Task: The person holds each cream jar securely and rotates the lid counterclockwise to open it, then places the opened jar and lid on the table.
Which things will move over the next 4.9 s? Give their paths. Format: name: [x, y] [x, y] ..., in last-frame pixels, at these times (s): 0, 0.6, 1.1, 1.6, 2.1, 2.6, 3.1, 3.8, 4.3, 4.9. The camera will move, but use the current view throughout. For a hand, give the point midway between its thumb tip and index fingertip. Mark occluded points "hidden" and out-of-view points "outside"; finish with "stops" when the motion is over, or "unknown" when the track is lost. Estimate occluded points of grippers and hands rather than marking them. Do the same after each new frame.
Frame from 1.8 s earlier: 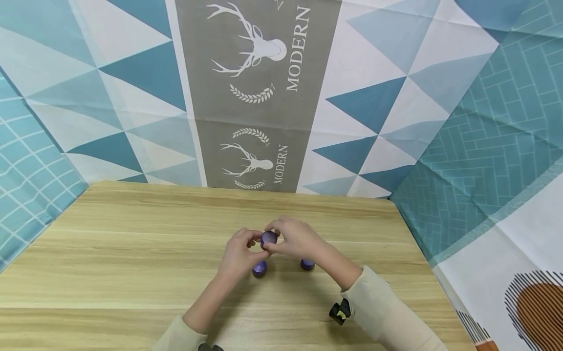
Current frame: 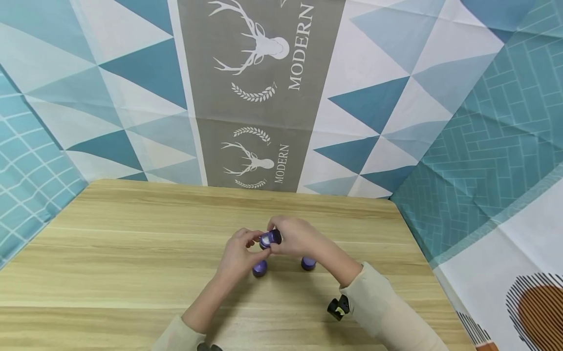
purple cream jar: [266, 242] [258, 239] [256, 239] [255, 239] [254, 241] stops
purple jar lid: [275, 236] [279, 236] [275, 239] [273, 241] [269, 243] [268, 246] [268, 245] stops
left hand: [263, 246] [254, 243] [252, 243] [251, 243] [249, 247] [247, 248] [246, 247] [246, 243] [261, 232] [282, 236]
right hand: [264, 241] [270, 239] [268, 241] [266, 244] [262, 245] [263, 249] [263, 248] [263, 244] [279, 229] [296, 233]

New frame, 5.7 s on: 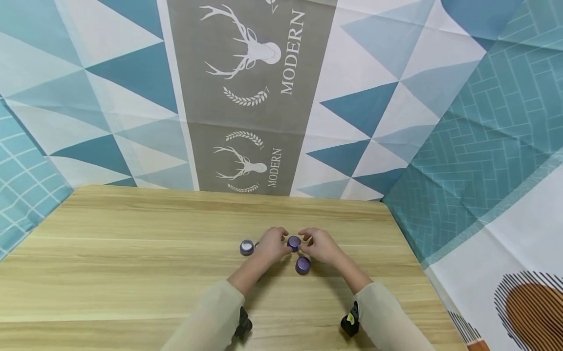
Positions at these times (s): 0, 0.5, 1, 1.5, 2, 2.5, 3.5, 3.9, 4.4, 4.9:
purple cream jar: [294, 246] [294, 245] [294, 244] [294, 239] [294, 238] [289, 239] [282, 241] stops
purple jar lid: [294, 242] [294, 241] [294, 240] [294, 236] [295, 233] [290, 235] [284, 237] [284, 237] [282, 238] [284, 241]
right hand: [294, 243] [293, 245] [291, 247] [289, 240] [288, 239] [281, 240] [276, 242] [276, 238] [275, 241] [276, 244]

